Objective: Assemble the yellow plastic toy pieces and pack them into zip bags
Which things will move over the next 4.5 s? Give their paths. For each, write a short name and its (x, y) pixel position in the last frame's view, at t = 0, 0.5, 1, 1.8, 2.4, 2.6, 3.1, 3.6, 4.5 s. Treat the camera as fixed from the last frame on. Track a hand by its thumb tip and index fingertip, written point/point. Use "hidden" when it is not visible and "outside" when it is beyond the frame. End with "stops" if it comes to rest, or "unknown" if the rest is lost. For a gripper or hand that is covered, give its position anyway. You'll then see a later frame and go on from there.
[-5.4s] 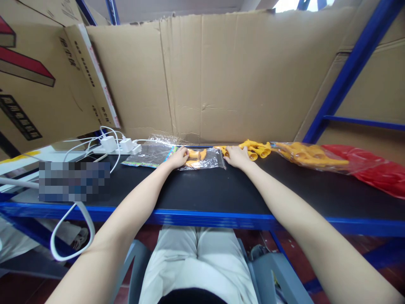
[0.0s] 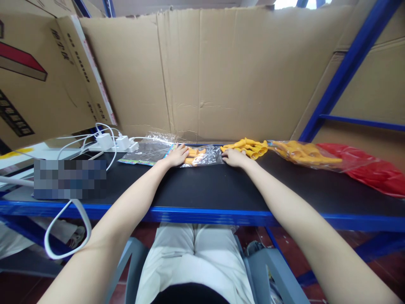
yellow plastic toy horn: hidden hidden (252, 145) (255, 146) (246, 138) (245, 132) (220, 152) (217, 158) (214, 154)
right hand: (224, 158)/(221, 155) (223, 155)/(222, 151) (231, 150)/(233, 145) (239, 149)/(241, 146) (244, 142)/(249, 135) (240, 135)/(246, 128) (216, 156)/(211, 146) (222, 161)/(216, 153) (219, 156)/(217, 154)

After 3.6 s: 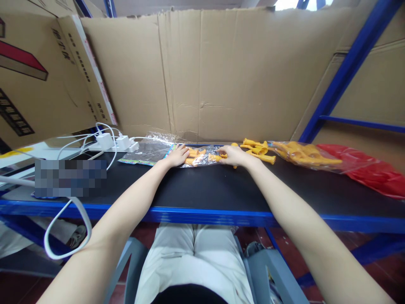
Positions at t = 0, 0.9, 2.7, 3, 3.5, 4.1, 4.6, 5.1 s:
yellow plastic toy horn: (217, 158) (214, 154) (201, 160) (201, 160) (200, 159) hidden hidden hidden
right hand: (222, 162)/(216, 153) (219, 156)/(217, 155) (211, 161)/(209, 161) (208, 161)/(206, 161) (208, 157)/(205, 155) (208, 158)/(206, 158) (212, 153)/(214, 157) (220, 150)/(228, 159)

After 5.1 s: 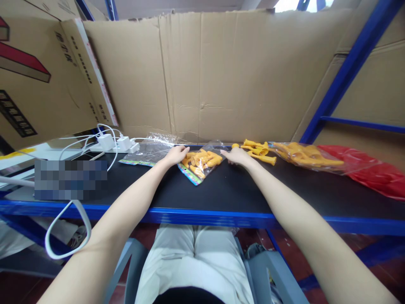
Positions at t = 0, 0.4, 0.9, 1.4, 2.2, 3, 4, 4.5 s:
clear zip bag with colorful header: (202, 162) (206, 170) (207, 176) (206, 176) (207, 175) (211, 177) (197, 174) (197, 175)
left hand: (189, 149)/(187, 154) (190, 151)/(189, 151) (190, 154)/(188, 154) (190, 155)/(188, 153) (183, 156)/(184, 155) (191, 155)/(191, 153) (181, 153)/(185, 157) (183, 149)/(186, 154)
right hand: (221, 151)/(228, 160) (220, 157)/(220, 154) (218, 155)/(219, 154) (218, 156)/(217, 154) (222, 157)/(221, 156) (221, 158)/(220, 157) (219, 158)/(218, 163) (210, 160)/(217, 157)

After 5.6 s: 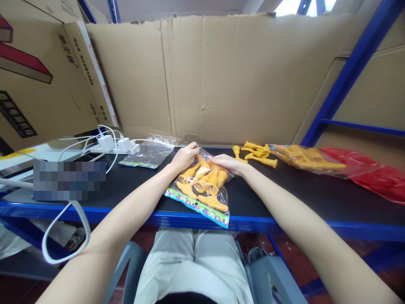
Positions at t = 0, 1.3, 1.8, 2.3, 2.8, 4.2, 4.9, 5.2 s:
clear zip bag with colorful header: (202, 186) hidden hidden hidden (304, 149) stops
clear zip bag with colorful header: (148, 153) (148, 153) (148, 153) (148, 153) (148, 153) (192, 154) (180, 153) (179, 152)
yellow toy horn with T-shaped end: (237, 155) (237, 155) (237, 155) (237, 155) (237, 155) (235, 153) (224, 159) (225, 160)
left hand: (194, 152)/(197, 158) (183, 151)/(188, 153) (184, 151)/(189, 153) (185, 152)/(189, 153) (185, 153)/(189, 153) (195, 159)/(197, 160) (187, 160)/(181, 155) (187, 159)/(178, 155)

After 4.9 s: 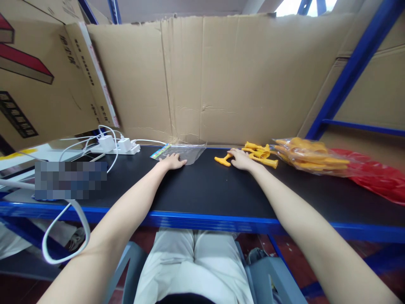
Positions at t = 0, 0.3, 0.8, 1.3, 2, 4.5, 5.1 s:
clear zip bag with colorful header: (180, 153) (179, 153) (179, 152) (181, 153) (179, 154) (205, 160) (205, 163)
yellow toy horn with T-shaped end: (225, 160) (225, 160) (228, 160) (211, 148) (211, 161) (198, 160) (195, 165)
left hand: (187, 161)/(181, 155) (187, 160)/(179, 155) (186, 159)/(179, 155) (189, 161)/(182, 156) (180, 160)/(178, 156) (185, 158)/(188, 154) (190, 158)/(189, 154)
right hand: (233, 161)/(227, 153) (229, 161)/(229, 156) (237, 165)/(240, 162) (218, 155)/(218, 152) (221, 167)/(219, 161) (208, 168)/(206, 165) (211, 171)/(203, 165)

